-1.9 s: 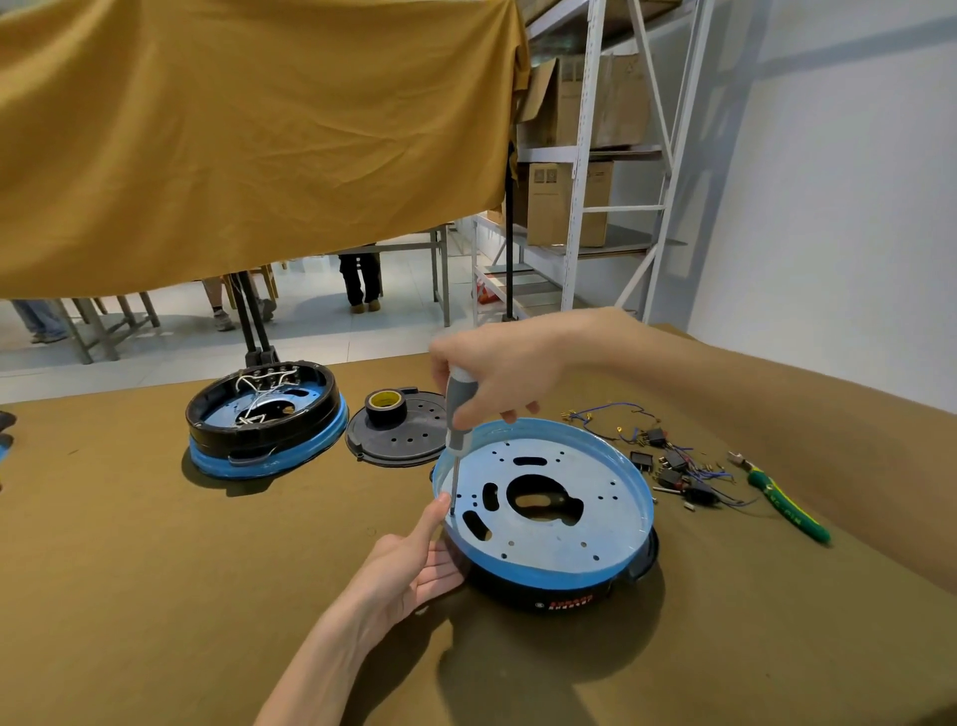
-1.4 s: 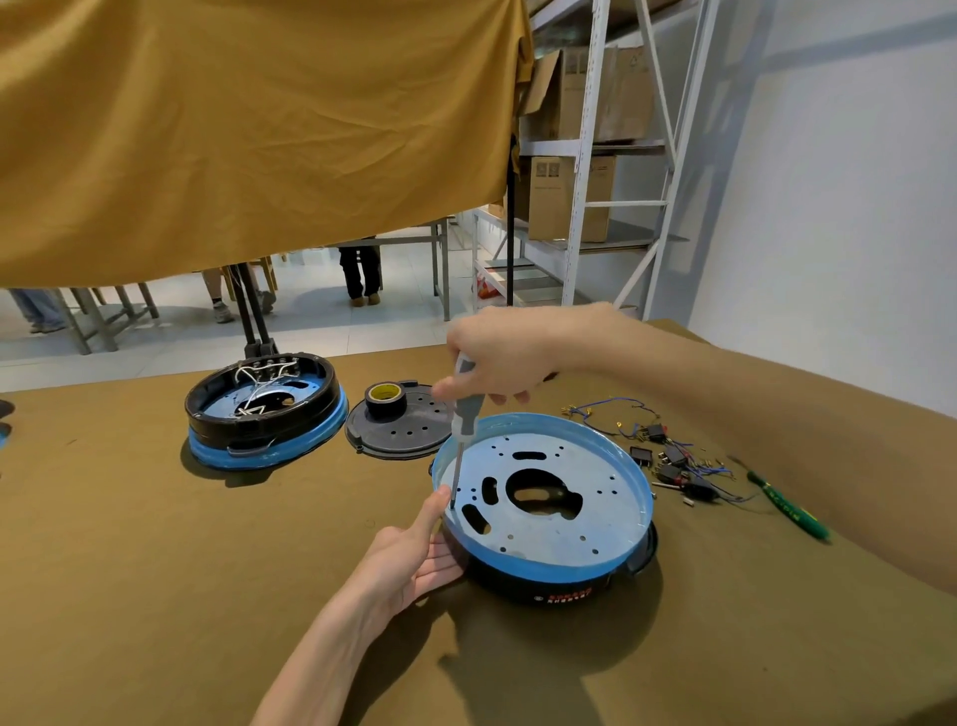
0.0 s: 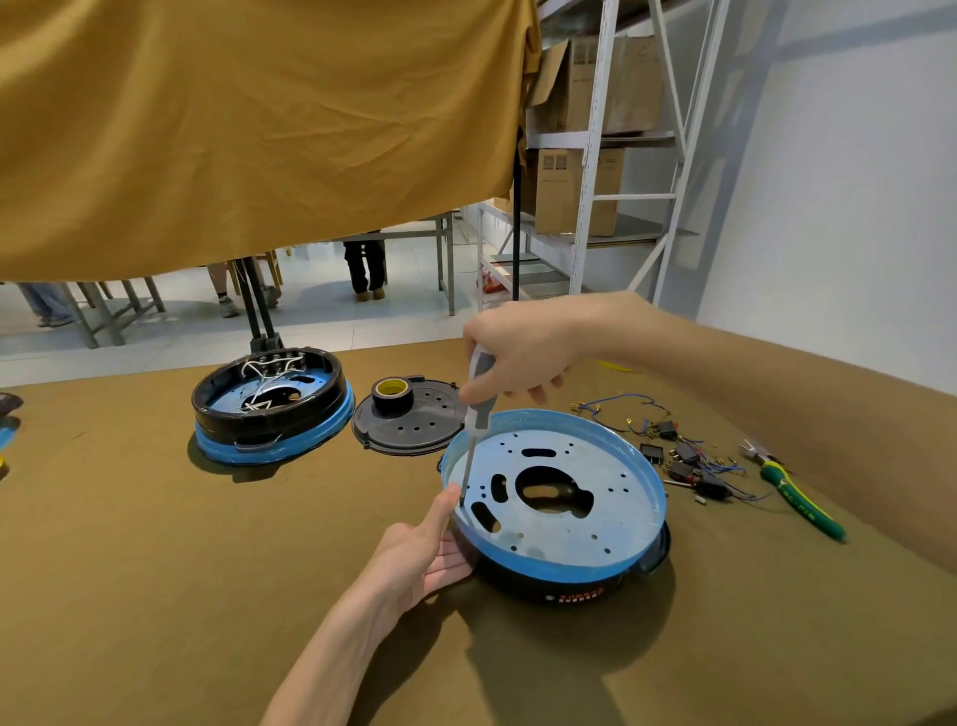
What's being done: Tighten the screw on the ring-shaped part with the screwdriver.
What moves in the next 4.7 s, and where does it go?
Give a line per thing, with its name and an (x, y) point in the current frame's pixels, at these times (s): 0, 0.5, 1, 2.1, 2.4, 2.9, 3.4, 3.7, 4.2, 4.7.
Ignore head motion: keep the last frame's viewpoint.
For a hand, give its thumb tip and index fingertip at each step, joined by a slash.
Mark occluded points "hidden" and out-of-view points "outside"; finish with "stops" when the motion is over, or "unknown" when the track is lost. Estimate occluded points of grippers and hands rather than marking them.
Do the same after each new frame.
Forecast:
right hand: (458, 386)/(484, 366) (436, 380)/(473, 373) (458, 404)/(465, 383) (456, 399)/(482, 384) (467, 407)/(475, 385) (455, 399)/(477, 383) (457, 398)/(491, 383) (470, 407)/(476, 381) (447, 407)/(468, 386) (457, 408)/(466, 385)

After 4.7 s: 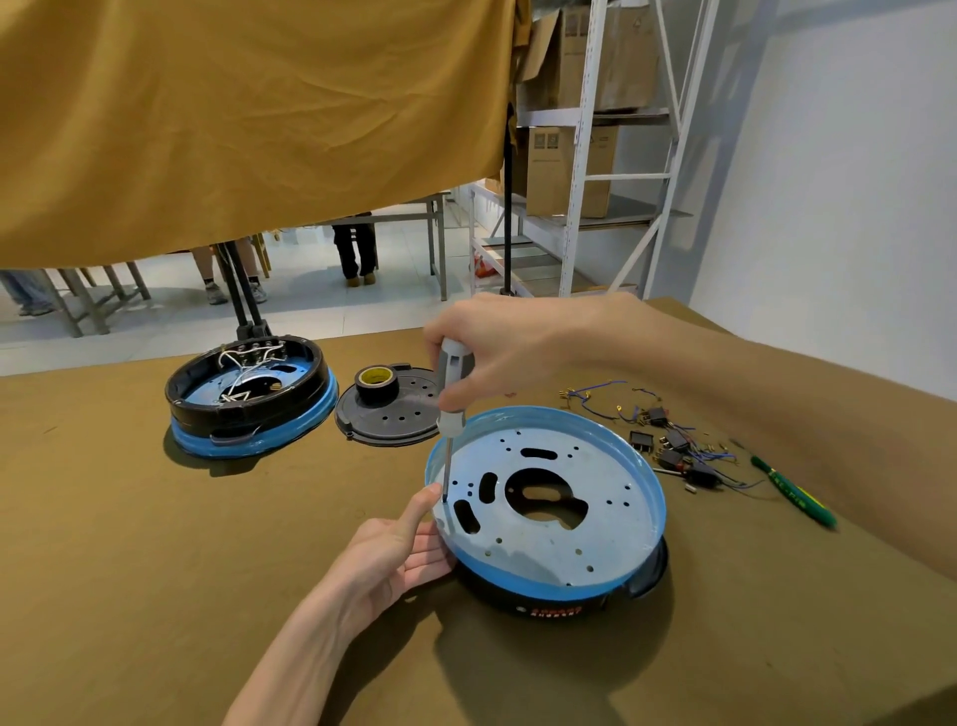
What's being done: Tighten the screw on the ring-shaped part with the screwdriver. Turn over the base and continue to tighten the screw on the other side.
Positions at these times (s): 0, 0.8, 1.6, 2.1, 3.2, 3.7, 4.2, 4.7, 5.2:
round blue and black base: (546, 509) (551, 522) (551, 522) (552, 528) (496, 443) (479, 469) (483, 486) (482, 490) (464, 506)
grey-handled screwdriver: (452, 410) (449, 413) (453, 412) (458, 416) (674, 512) (673, 520) (672, 529) stops
left hand: (448, 485)/(450, 530) (447, 488)/(452, 532) (447, 487)/(452, 532) (448, 488)/(452, 529) (429, 436)/(404, 423) (520, 560)/(498, 458) (525, 564)/(524, 508) (513, 542)/(488, 492) (532, 559)/(511, 528)
right hand: (436, 400)/(445, 376) (421, 395)/(451, 373) (425, 393)/(470, 375) (434, 402)/(472, 385) (669, 527)/(678, 514) (567, 450)/(560, 457) (641, 460)/(633, 471) (652, 471)/(637, 473) (544, 458)/(538, 460)

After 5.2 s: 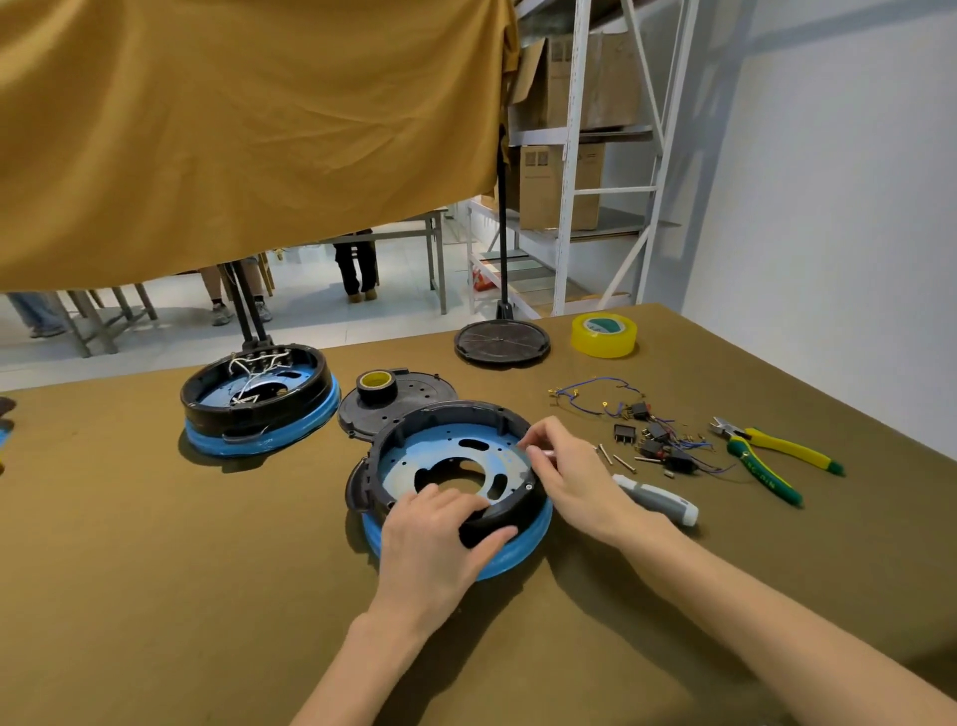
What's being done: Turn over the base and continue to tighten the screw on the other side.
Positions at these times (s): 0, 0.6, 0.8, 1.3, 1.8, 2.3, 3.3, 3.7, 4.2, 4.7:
round blue and black base: (455, 486) (461, 487) (466, 485) (469, 486) (470, 485) (473, 486) (472, 460) (463, 477) (494, 482) (500, 475)
grey-handled screwdriver: (637, 493) (637, 493) (637, 493) (637, 493) (637, 493) (637, 493) (637, 493) (637, 493) (643, 468) (612, 440)
left hand: (517, 531)/(499, 506) (502, 529)/(488, 475) (475, 524)/(467, 497) (492, 535)/(478, 500) (491, 539)/(489, 498) (508, 565)/(494, 516) (387, 439)/(414, 446) (387, 476)/(376, 500) (423, 489)/(411, 533) (425, 475)/(414, 515)
right hand: (528, 443)/(523, 446) (509, 459)/(503, 453) (490, 482)/(485, 479) (493, 504)/(487, 499) (505, 529)/(491, 479) (517, 575)/(521, 457) (391, 472)/(374, 453) (542, 424)/(527, 419) (634, 461)/(642, 466) (601, 447)/(615, 456)

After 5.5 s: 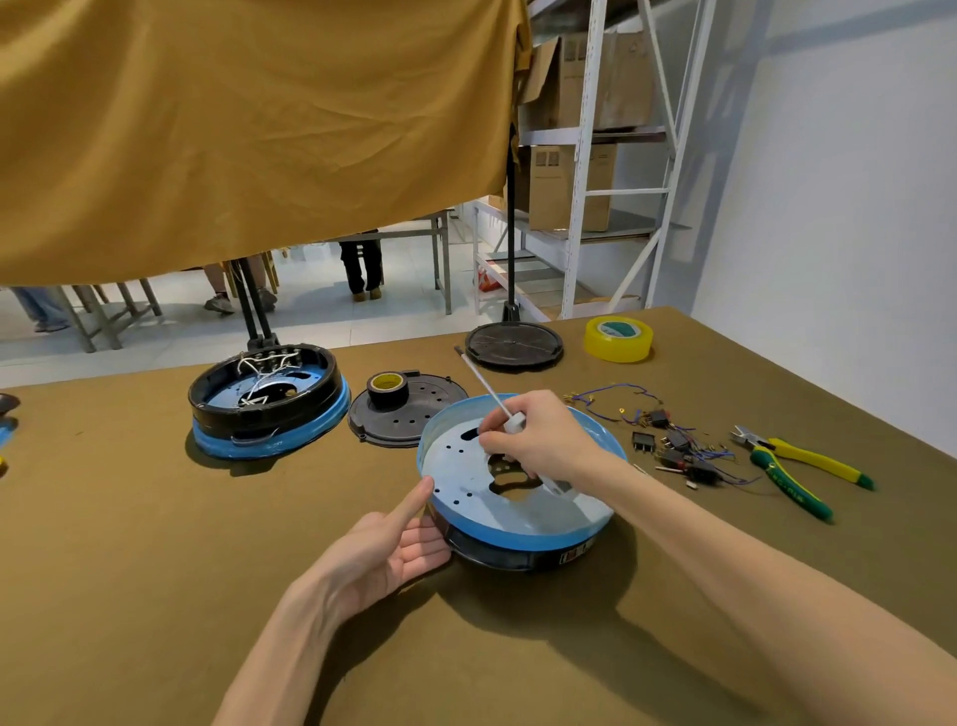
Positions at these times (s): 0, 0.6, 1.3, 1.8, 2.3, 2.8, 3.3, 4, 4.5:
round blue and black base: (519, 481) (525, 481) (531, 490) (532, 500) stops
grey-handled screwdriver: (516, 424) (448, 460) (511, 436) (496, 401) (452, 409) (451, 407) (451, 411) (444, 410) (439, 403)
right hand: (485, 435)/(483, 437) (430, 477)/(439, 477) (503, 449)/(514, 433) (497, 384)/(527, 355) (463, 385)/(489, 344) (459, 379)/(485, 339) (462, 384)/(485, 345) (455, 390)/(471, 343) (430, 360)/(478, 354)

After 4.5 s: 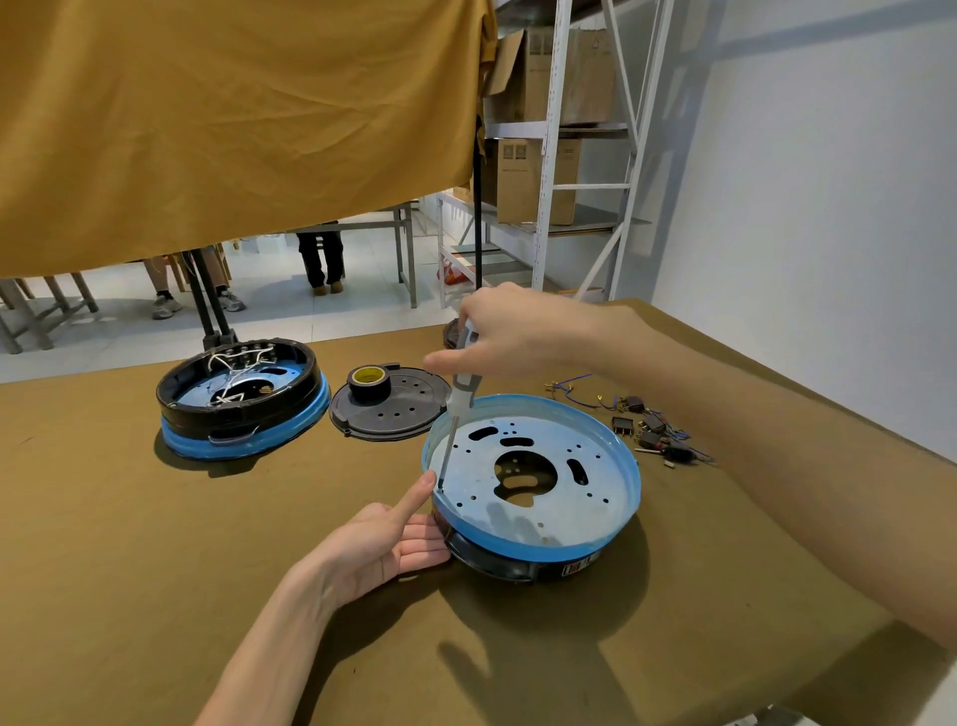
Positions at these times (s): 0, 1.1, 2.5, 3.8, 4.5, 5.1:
right hand: (429, 351)/(475, 344) (449, 364)/(444, 340) (438, 360)/(452, 343) (444, 361)/(461, 346) (466, 384)/(460, 365) (444, 372)/(438, 344)

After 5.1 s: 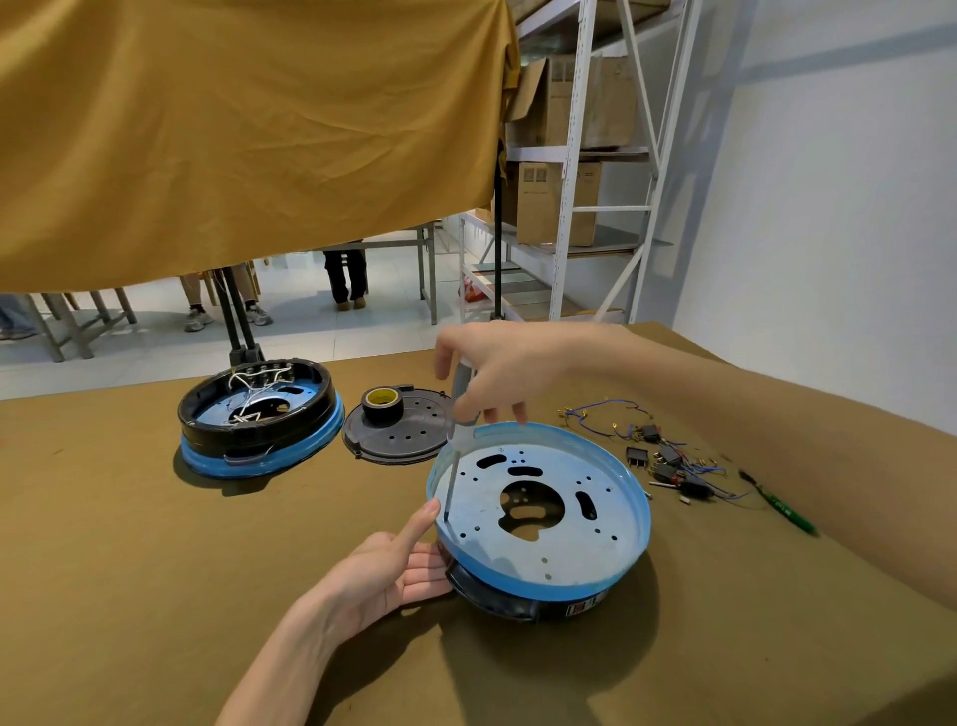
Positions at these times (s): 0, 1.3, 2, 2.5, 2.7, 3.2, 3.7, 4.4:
right hand: (450, 403)/(445, 374) (443, 412)/(468, 393) (437, 408)/(473, 397) (429, 399)/(487, 399) (453, 430)/(456, 403) (446, 426)/(445, 405) (461, 413)/(463, 385) (433, 404)/(472, 397)

